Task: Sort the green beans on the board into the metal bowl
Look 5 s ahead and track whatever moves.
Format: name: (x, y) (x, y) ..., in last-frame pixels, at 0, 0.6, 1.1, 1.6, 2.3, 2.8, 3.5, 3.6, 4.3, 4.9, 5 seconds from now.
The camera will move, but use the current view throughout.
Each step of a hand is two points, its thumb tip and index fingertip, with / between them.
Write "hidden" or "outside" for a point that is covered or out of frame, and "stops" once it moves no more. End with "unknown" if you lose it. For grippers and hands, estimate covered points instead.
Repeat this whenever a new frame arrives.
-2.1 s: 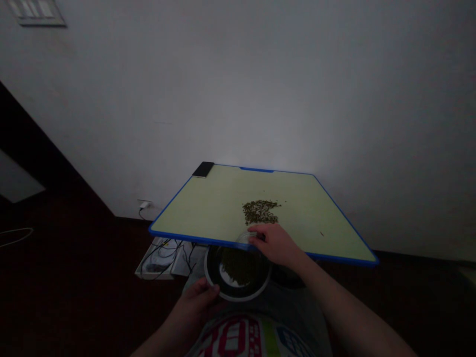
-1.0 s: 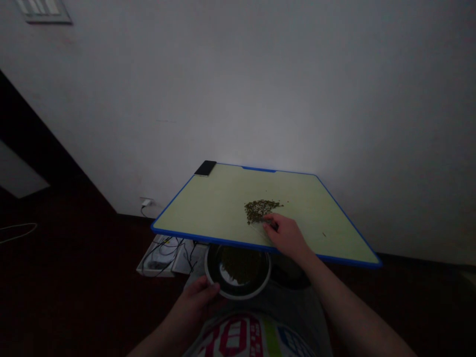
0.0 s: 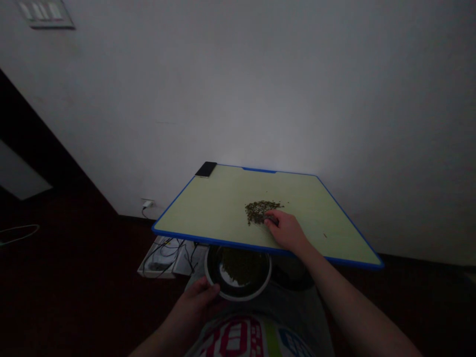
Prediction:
clear plastic scraper: (266, 218) (268, 218) (284, 228) (299, 225) (292, 220) (292, 218) (290, 217) (294, 220) (291, 219) (290, 222) (290, 223)
right hand: (267, 220)/(264, 214) (272, 223)/(269, 218) (289, 227)/(284, 223) (301, 221)/(297, 217) (297, 218)/(293, 213) (297, 216)/(294, 212) (296, 216)/(291, 211) (297, 217)/(292, 213) (296, 216)/(291, 212) (294, 219)/(289, 215) (293, 220)/(288, 216)

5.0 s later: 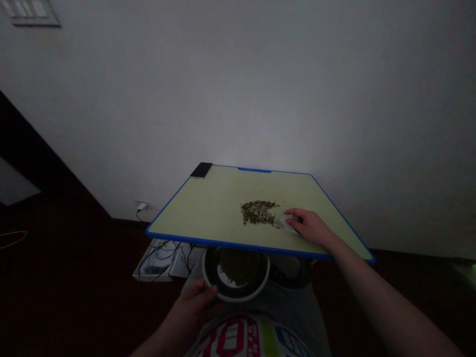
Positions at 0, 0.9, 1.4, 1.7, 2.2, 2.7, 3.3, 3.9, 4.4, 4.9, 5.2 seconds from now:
metal bowl of green beans: (236, 271) (236, 270) (237, 271) (236, 271) (236, 271) (233, 270) (224, 269) (225, 269) (231, 270) stops
clear plastic scraper: (285, 222) (268, 230) (257, 231) (249, 234) (242, 241) (242, 238) (208, 220) (209, 243) (273, 213) (262, 217) (257, 216)
left hand: (220, 286)/(223, 279) (221, 286)/(223, 279) (222, 287)/(225, 280) (221, 286)/(224, 279) (222, 286)/(224, 278) (219, 286)/(220, 280) (209, 287)/(210, 278) (210, 287)/(210, 280) (216, 286)/(218, 278) stops
right hand: (288, 219)/(283, 215) (273, 226)/(270, 221) (263, 229)/(262, 226) (254, 234)/(254, 228) (245, 240)/(242, 232) (247, 238)/(243, 230) (212, 218)/(211, 214) (210, 241)/(201, 237) (271, 216)/(269, 215) (264, 221)/(261, 216) (258, 217)/(255, 212)

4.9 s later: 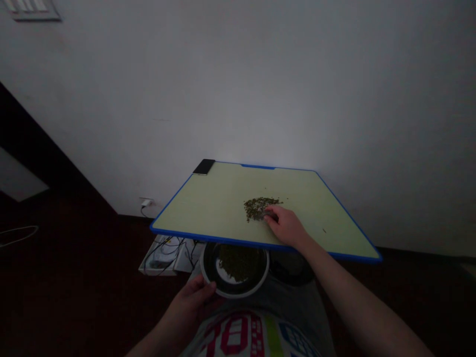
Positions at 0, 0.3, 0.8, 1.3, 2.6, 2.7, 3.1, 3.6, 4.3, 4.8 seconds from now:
clear plastic scraper: (265, 214) (260, 213) (257, 216) (261, 221) (256, 222) (254, 221) (255, 221) (260, 215) (261, 219) (255, 216)

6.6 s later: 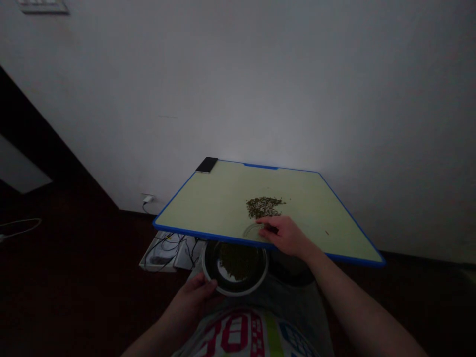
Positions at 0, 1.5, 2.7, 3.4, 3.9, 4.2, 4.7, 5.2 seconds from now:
metal bowl of green beans: (235, 265) (223, 255) stops
metal bowl of white rice: (290, 270) (290, 270) (292, 267) (275, 278) stops
clear plastic scraper: (254, 232) (297, 217) (297, 218) (306, 208) (296, 210) (287, 207) (285, 208) (287, 214)
left hand: (220, 280)/(223, 272) (199, 254)/(195, 260) (275, 261)/(276, 261) (251, 281)/(253, 280) (250, 287)/(253, 282) stops
right hand: (262, 230)/(256, 222) (302, 217)/(298, 212) (301, 217)/(297, 212) (311, 210)/(308, 205) (300, 209)/(297, 203) (295, 206)/(289, 201) (294, 208)/(286, 204) (294, 213)/(288, 209)

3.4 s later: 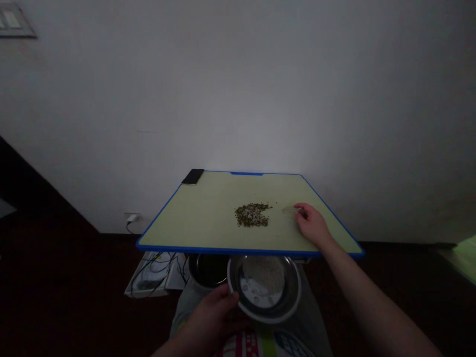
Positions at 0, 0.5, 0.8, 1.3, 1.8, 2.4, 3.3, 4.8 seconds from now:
clear plastic scraper: (291, 210) (282, 213) (273, 212) (271, 212) (274, 218) (268, 225) (265, 245) (273, 221)
right hand: (295, 212)/(293, 207) (286, 211)/(282, 207) (280, 209)/(275, 205) (279, 212)/(273, 208) (280, 217)/(274, 213) (273, 224)/(267, 219) (270, 244)/(262, 239) (278, 221)/(274, 215)

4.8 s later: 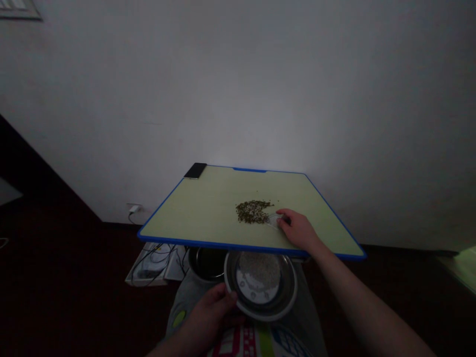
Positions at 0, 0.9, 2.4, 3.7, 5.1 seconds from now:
clear plastic scraper: (274, 219) (272, 220) (260, 233) (273, 228) (267, 218)
right hand: (279, 219)/(276, 214) (279, 220)/(274, 215) (266, 230)/(259, 224) (278, 226)/(274, 221) (271, 220)/(268, 215)

